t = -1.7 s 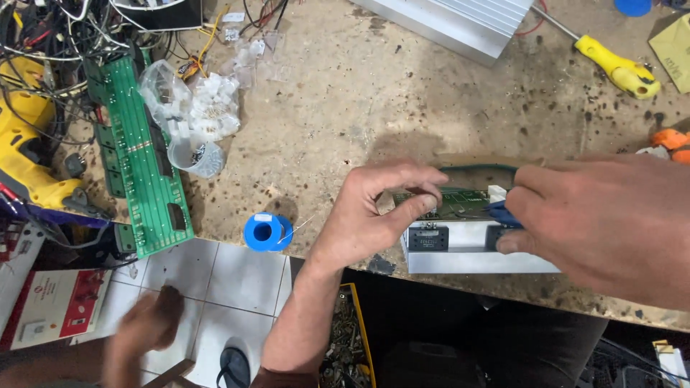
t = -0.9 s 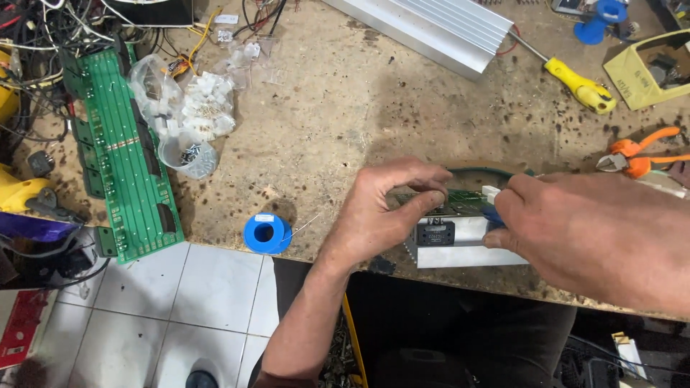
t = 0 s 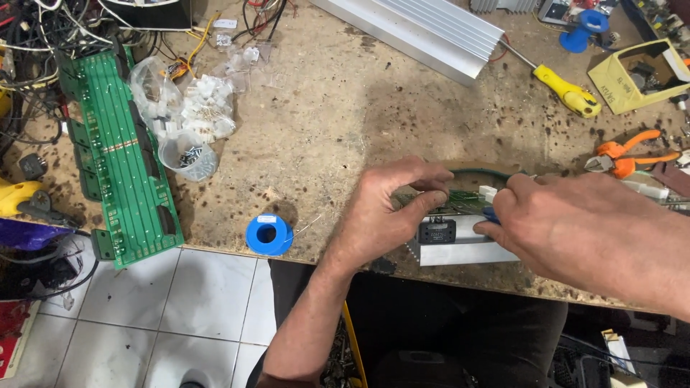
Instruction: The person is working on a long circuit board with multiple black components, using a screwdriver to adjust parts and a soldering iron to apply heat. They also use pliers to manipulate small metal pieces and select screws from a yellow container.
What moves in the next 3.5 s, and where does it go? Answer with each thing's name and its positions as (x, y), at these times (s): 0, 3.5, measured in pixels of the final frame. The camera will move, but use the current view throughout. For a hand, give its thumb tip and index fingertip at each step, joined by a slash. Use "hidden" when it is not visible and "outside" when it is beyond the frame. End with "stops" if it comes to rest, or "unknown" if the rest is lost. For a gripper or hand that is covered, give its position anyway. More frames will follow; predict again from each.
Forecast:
long circuit board on aluminium heatsink: (501, 239) (598, 237)
left hand: (446, 196)/(454, 176) (464, 269)/(469, 210)

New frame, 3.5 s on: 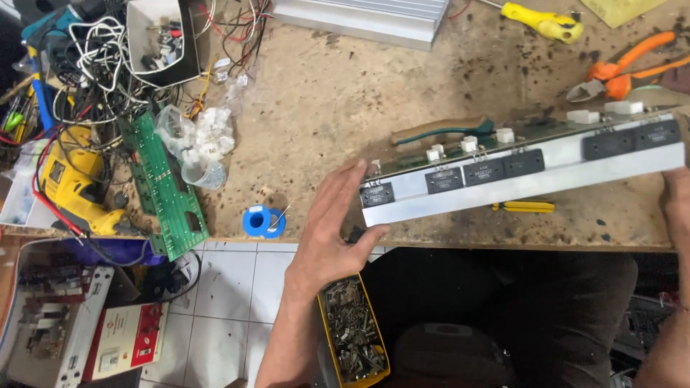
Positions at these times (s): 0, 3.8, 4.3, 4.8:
long circuit board on aluminium heatsink: (523, 170) (507, 169) stops
blue solder spool: (262, 222) (262, 222) (266, 212) (265, 197)
left hand: (389, 221)/(364, 168) (362, 229)/(349, 215) (275, 212)/(257, 200) (304, 280)/(274, 267)

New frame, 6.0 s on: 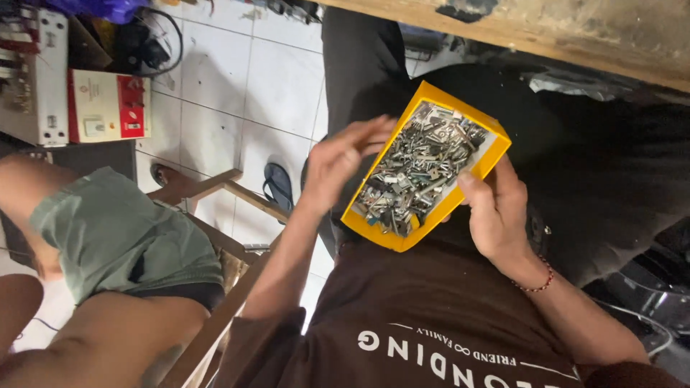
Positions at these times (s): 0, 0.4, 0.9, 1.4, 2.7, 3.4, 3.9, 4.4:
yellow container of screws: (426, 167) (438, 188) (442, 189) (442, 183) (451, 183) (424, 179) (394, 180) (389, 177)
left hand: (362, 152)/(395, 127) (418, 150)/(448, 163) (423, 148)/(454, 166) (433, 141)/(460, 158) (441, 141)/(469, 159) (412, 161)/(423, 145) (392, 170)/(396, 162) (373, 163)/(367, 137)
right hand: (468, 177)/(467, 157) (508, 199)/(499, 191) (400, 240)/(402, 219) (467, 204)/(459, 172) (411, 229)/(421, 207) (419, 198)/(407, 193) (466, 180)/(447, 179) (484, 178)/(471, 171)

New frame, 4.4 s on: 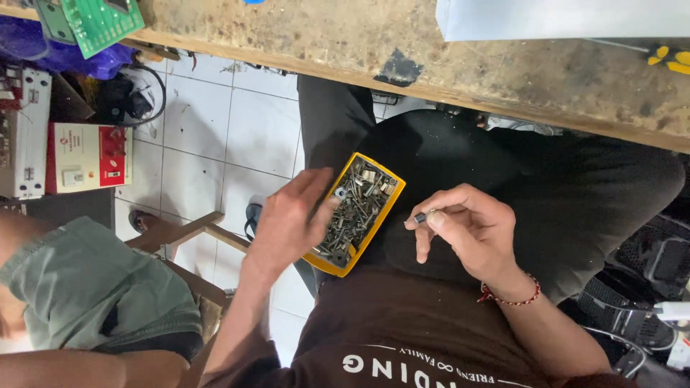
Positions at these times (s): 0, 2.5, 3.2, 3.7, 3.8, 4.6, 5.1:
small black component with metal leads: (418, 219) (521, 167) hidden hidden hidden (514, 174) (523, 172)
left hand: (340, 205)/(335, 181) (501, 181)/(521, 169) (520, 192)/(538, 185) (574, 177)/(596, 168) (579, 183)/(604, 180) (509, 186)/(517, 174) (517, 185)/(521, 177)
right hand: (433, 215)/(422, 209) outside outside outside unknown

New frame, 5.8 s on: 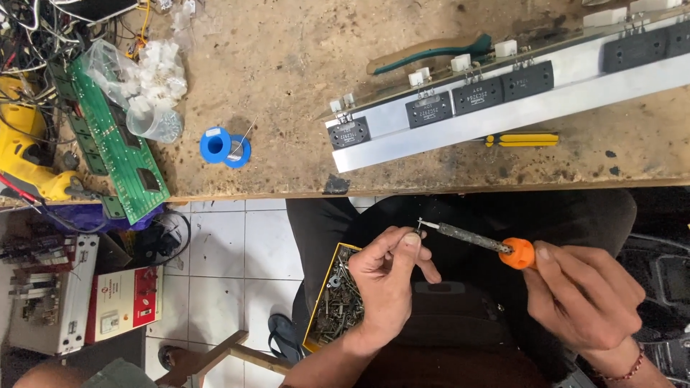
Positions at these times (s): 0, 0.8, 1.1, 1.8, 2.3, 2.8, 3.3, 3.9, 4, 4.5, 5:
small black component with metal leads: (417, 230) (414, 231) (413, 231) (407, 232) (406, 234) (407, 235) (411, 233) (412, 227) (412, 224) (437, 240) (425, 238)
orange-handled soldering iron: (516, 253) (516, 256) (517, 257) (515, 260) (514, 266) (524, 250) (510, 260) (526, 245) (529, 244) (508, 243) (507, 242)
left hand: (413, 237)/(424, 244) (415, 238)/(418, 243) (416, 237)/(418, 245) (411, 237)/(406, 231) (408, 236)/(403, 233) (411, 239)/(409, 239) (405, 237)/(420, 248) (402, 231)/(414, 225) (403, 229)/(413, 223) (430, 246)/(434, 231) (420, 241)/(420, 234)
right hand: (525, 245)/(534, 250) (530, 246)/(537, 260) (538, 246)/(535, 262) (547, 251)/(531, 269) (557, 265)/(531, 275) (553, 240)/(543, 261) (529, 249)/(527, 267) (531, 239)/(544, 252) (538, 241)/(547, 251) (492, 257)/(491, 241) (490, 256)/(489, 242)

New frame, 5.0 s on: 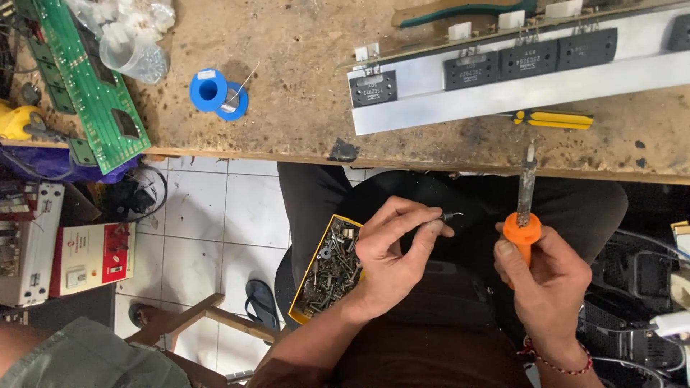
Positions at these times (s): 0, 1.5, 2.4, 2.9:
small black component with metal leads: (444, 218) hidden (317, 140) (316, 73)
orange-handled soldering iron: (522, 228) (509, 231) (500, 236) (523, 231)
left hand: (438, 220)/(440, 214) (290, 141)/(299, 123) (317, 140)/(316, 125) (327, 75)/(333, 47)
right hand: (502, 242)/(501, 228) (496, 244)/(505, 232) (487, 252)/(494, 239) (508, 245)/(517, 234)

